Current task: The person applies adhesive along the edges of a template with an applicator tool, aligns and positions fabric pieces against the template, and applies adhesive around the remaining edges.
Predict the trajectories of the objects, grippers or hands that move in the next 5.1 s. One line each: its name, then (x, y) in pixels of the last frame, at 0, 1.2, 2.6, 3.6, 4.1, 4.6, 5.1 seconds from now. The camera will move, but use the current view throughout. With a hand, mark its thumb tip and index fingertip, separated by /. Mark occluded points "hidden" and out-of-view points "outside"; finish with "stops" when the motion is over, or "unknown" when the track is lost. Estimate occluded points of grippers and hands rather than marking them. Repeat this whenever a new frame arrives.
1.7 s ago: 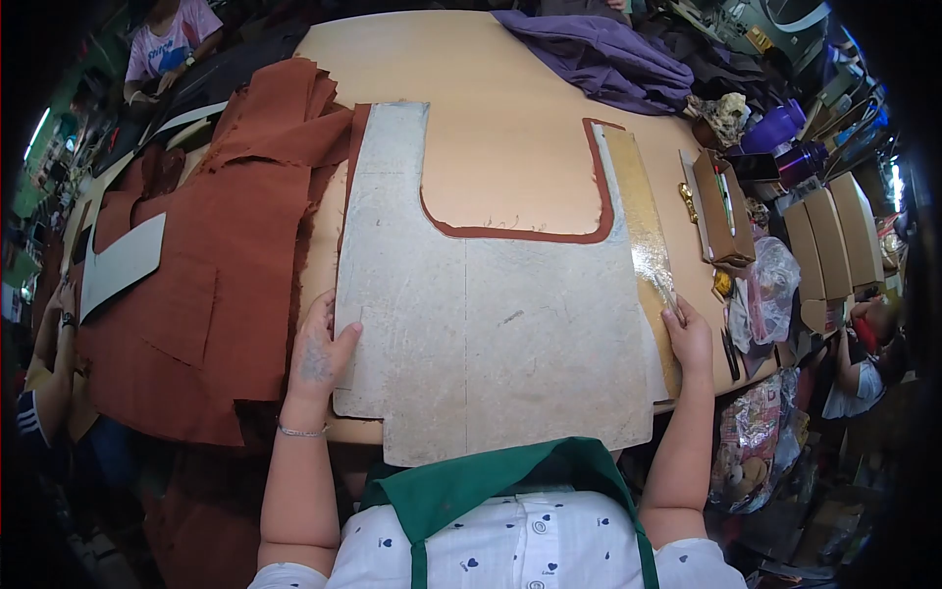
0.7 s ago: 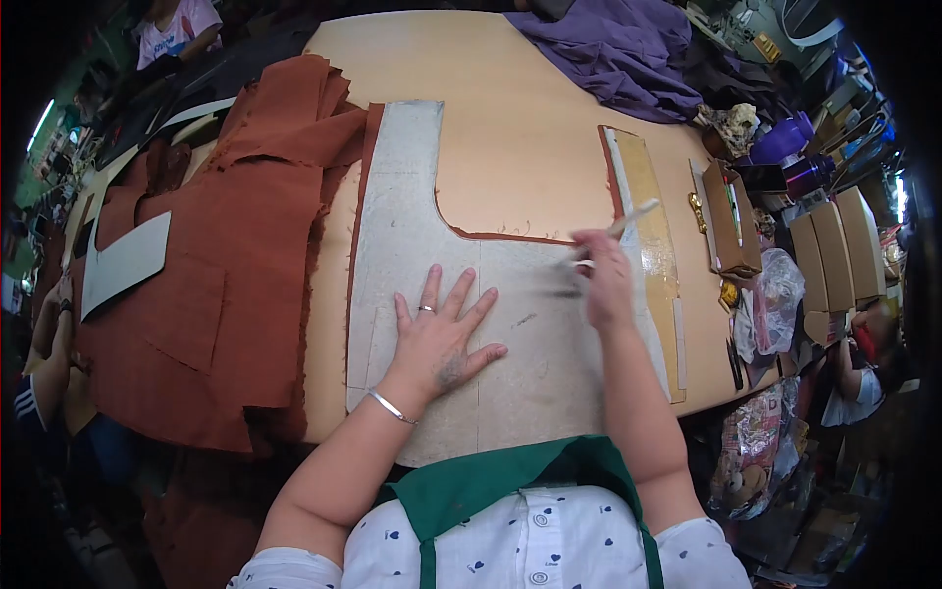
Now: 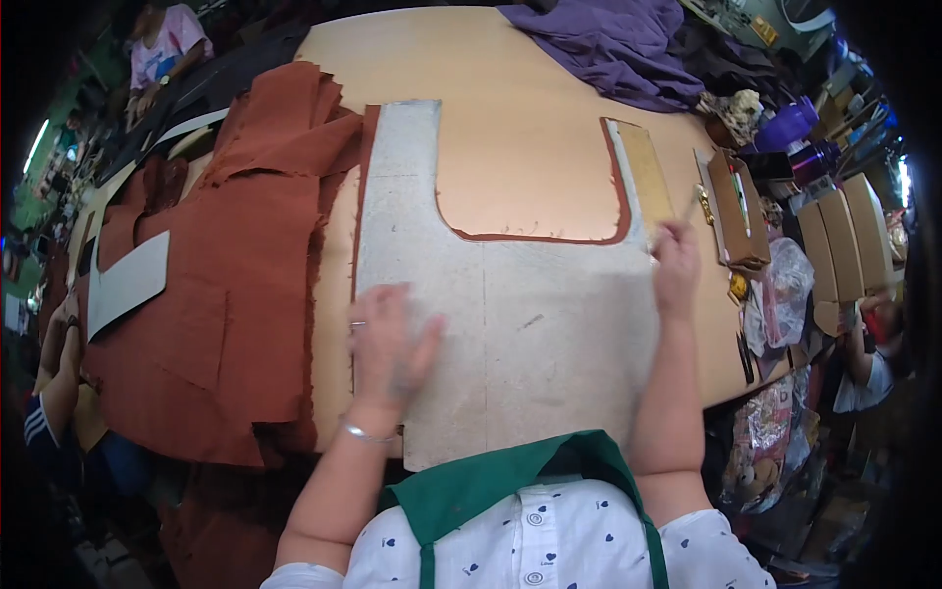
slim pen-like applicator: (683, 216) (695, 275) (696, 273) (694, 273) (689, 269) (524, 203) (565, 207)
left hand: (443, 326)/(404, 289) (376, 326)/(350, 313) (375, 331)/(350, 316) (523, 346)/(505, 290) stops
right hand: (664, 230)/(656, 229) (674, 297)/(690, 303) (673, 302)/(688, 302) (674, 302)/(688, 301) (677, 288)/(690, 291) (487, 211)/(489, 218) (526, 229)/(537, 230)

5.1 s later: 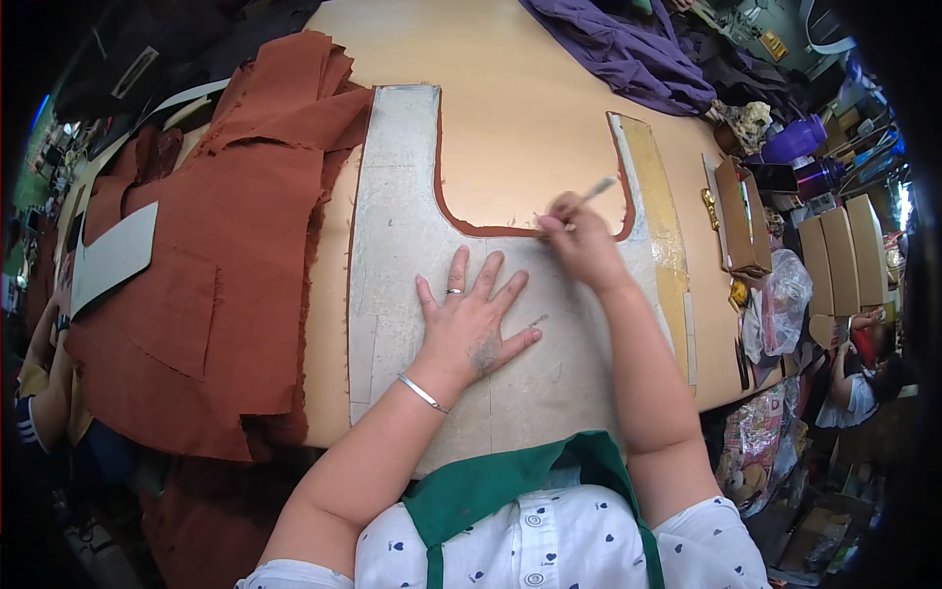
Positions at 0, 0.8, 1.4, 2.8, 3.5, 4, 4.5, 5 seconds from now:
grey U-shaped template with yellow edge: (523, 318) (523, 318) (519, 318) (621, 334) (724, 373) (666, 374) (625, 329) (625, 319)
slim pen-like applicator: (581, 200) (643, 203) (695, 254) hidden hidden (812, 430) hidden hidden
rust-brown U-shaped fabric piece: (512, 233) (512, 233) (512, 233) (438, 338) (498, 344) (588, 375) hidden (223, 563)
left hand: (533, 335)/(518, 276) (533, 335)/(517, 276) (362, 304)/(337, 286) (342, 293)/(333, 301) (352, 301)/(338, 301) (290, 317)/(332, 254) unknown
right hand: (540, 219)/(550, 221) (612, 215)/(617, 216) (689, 269)/(692, 273) (784, 314)/(783, 303) (850, 429)/(850, 415) (792, 432)/(797, 423) (758, 355)/(757, 347) (734, 352)/(732, 353)

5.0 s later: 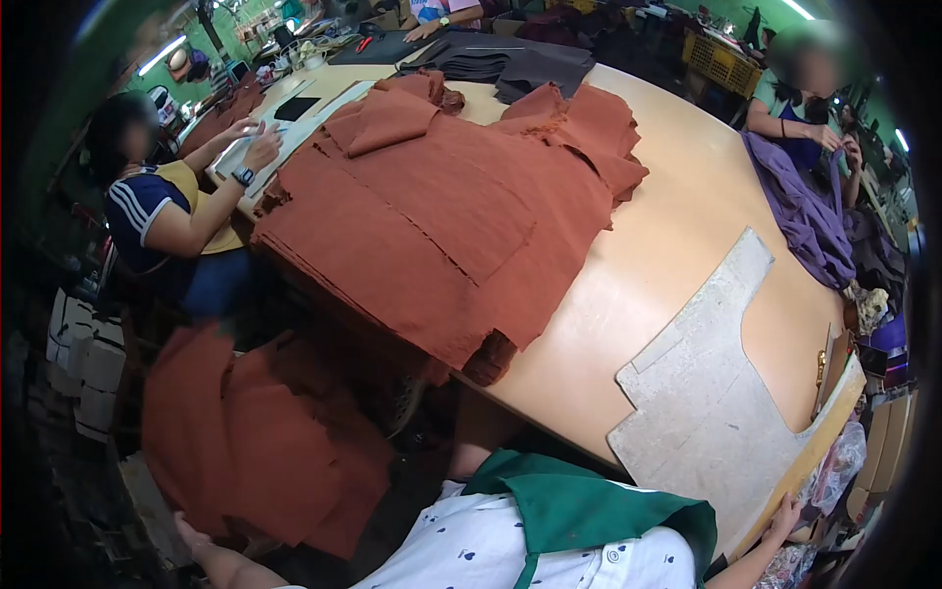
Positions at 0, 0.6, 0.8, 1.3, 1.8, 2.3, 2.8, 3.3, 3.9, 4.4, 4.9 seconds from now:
grey U-shaped template with yellow edge: (729, 430) (722, 436) (729, 438) (729, 440) (737, 443) (742, 445) (725, 433) (697, 414) (751, 465) stops
rust-brown U-shaped fabric piece: (258, 442) (274, 450) (231, 465) (191, 400) (256, 453) (259, 433) (276, 454) stops
rust-brown U-shaped fabric piece: (434, 221) (434, 221) (434, 221) (434, 221) (434, 221) (434, 221) (434, 221) (448, 202) (460, 225) (596, 344) (848, 453)
left hand: (177, 507)/(186, 502) (175, 477)/(181, 468) (109, 388)/(105, 390) (114, 493)/(116, 475) (244, 461)/(195, 459) (219, 450)/(195, 450) (223, 369)/(191, 356) (529, 223)/(520, 208) (519, 22)/(520, 22) (602, 215)/(583, 178) (727, 486)/(758, 396)
right hand: (789, 492)/(787, 494) (788, 492)/(786, 493) (784, 480)/(784, 484) (778, 467)/(779, 473) (779, 462)/(780, 469) (786, 472)/(785, 482) (792, 481)/(792, 491) (789, 458)/(794, 464) (789, 416)/(798, 409) (787, 405)/(779, 394) (885, 408)/(903, 367)

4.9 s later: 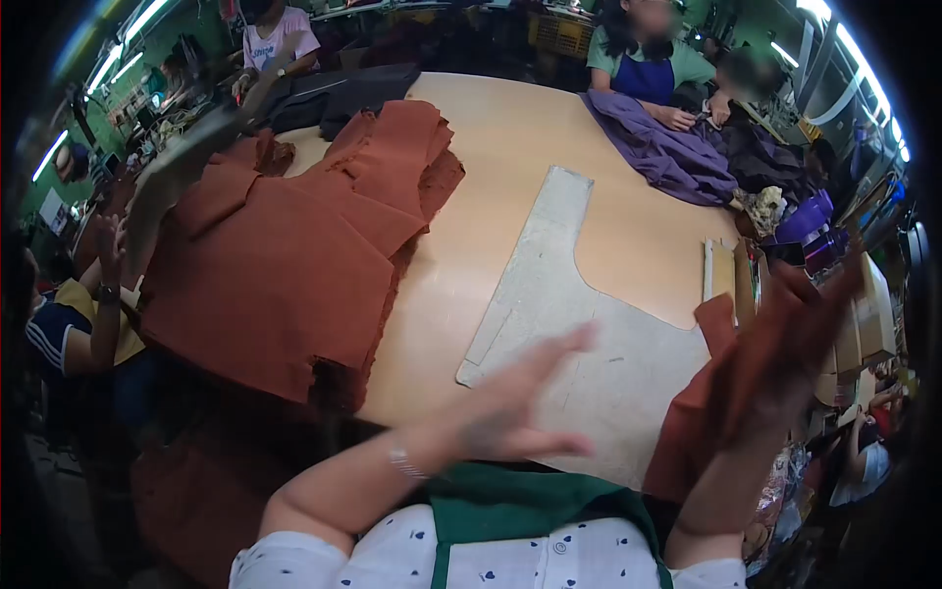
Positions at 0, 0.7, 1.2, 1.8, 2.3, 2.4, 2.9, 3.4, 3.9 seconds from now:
slim pen-like applicator: hidden hidden (600, 483) (661, 496) (840, 471) (823, 468) (734, 450) (654, 428) (708, 432)
rust-brown U-shaped fabric piece: (743, 375) (607, 373) (609, 371) (603, 383) (613, 443) (619, 378) (701, 140) (590, 338) (599, 360)
left hand: (590, 453)/(593, 349) (540, 414)/(575, 355) (551, 301)/(555, 303) (461, 371)/(467, 368) (480, 410)/(503, 387) (495, 274)/(522, 263) (515, 32)/(503, 38) (433, 364)/(463, 356) (524, 374)/(527, 345)
right hand: (787, 303)/(801, 247) (647, 459)/(663, 446) (609, 489)/(610, 464) (664, 482)/(673, 474) (805, 428)/(809, 431) (790, 343)/(795, 341) (838, 266)/(835, 249) (673, 430)/(672, 417) (711, 441)/(722, 420)

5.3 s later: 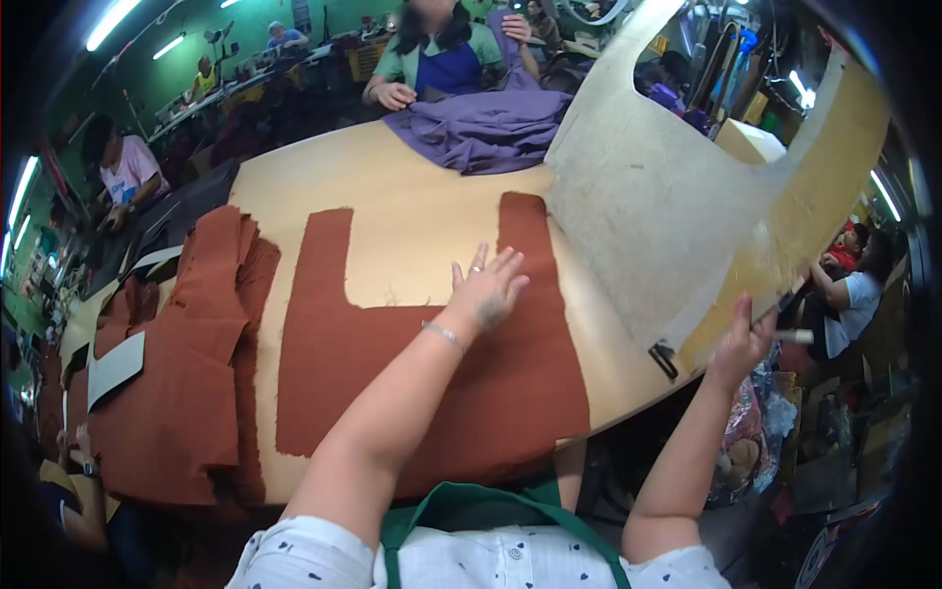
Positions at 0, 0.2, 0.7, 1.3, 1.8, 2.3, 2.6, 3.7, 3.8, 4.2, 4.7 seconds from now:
grey U-shaped template with yellow edge: (692, 214) (725, 230) (723, 276) (718, 278) (685, 280) (416, 369) (418, 353) (435, 353) (434, 353) (403, 357) (402, 354)
slim pen-like applicator: (784, 336) (804, 405) (827, 488) (837, 485) (750, 418) (630, 341) (559, 300) (551, 308) (552, 307) (563, 305) (562, 304)
rust-brown U-shaped fabric piece: (464, 375) (480, 376) (473, 369) (448, 371) (426, 372) (394, 282) stops
left hand: (529, 294)/(517, 260) (541, 289)/(522, 257) (513, 258)/(496, 235) unknown
right hand: (746, 297)/(758, 283) (775, 358)/(791, 342) (813, 452)/(831, 435) (830, 454)/(841, 439) (806, 427)/(819, 407) (661, 359)/(670, 332) (553, 318)/(563, 305) (552, 322)/(563, 297) (554, 323)/(566, 298) (563, 315)/(568, 288) (562, 320)/(567, 292)

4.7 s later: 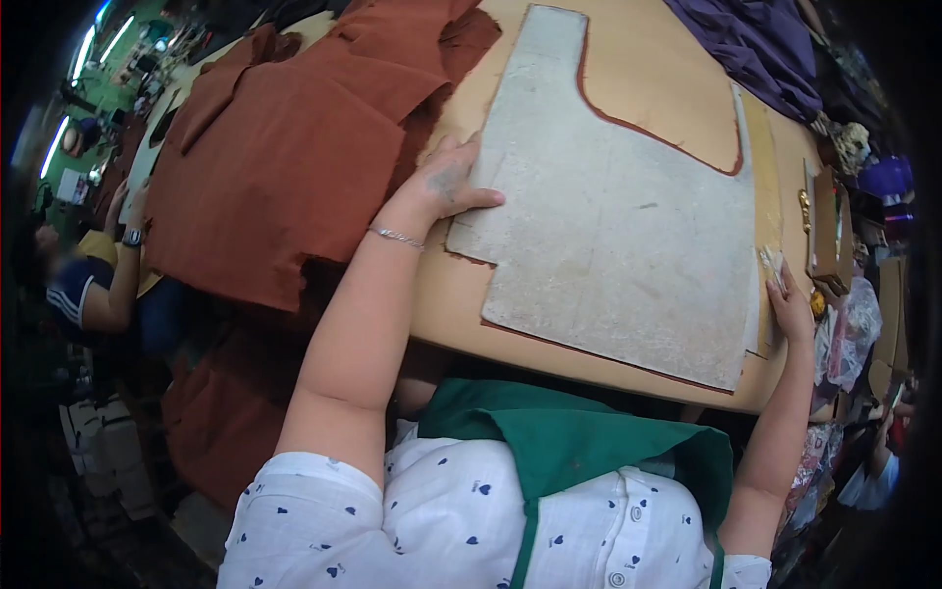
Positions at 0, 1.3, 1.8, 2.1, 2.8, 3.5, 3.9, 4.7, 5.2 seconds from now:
slim pen-like applicator: (774, 269) (769, 269) (763, 288) (565, 278) (539, 252) (586, 315) (546, 348) (623, 365) (741, 390)
left hand: (497, 204)/(482, 135) (493, 206)/(475, 135) (461, 226)/(457, 187) (458, 229)/(458, 190) (453, 237)/(458, 190) (476, 268)/(477, 207) (502, 304)/(504, 239) stops
right hand: (769, 284)/(782, 261) (765, 284)/(784, 259) (754, 279)/(727, 266) (523, 266)/(524, 266) (494, 251)/(503, 254) (536, 317)/(544, 316) (502, 340)/(511, 333) (577, 359)/(587, 354) (717, 380)/(718, 382)

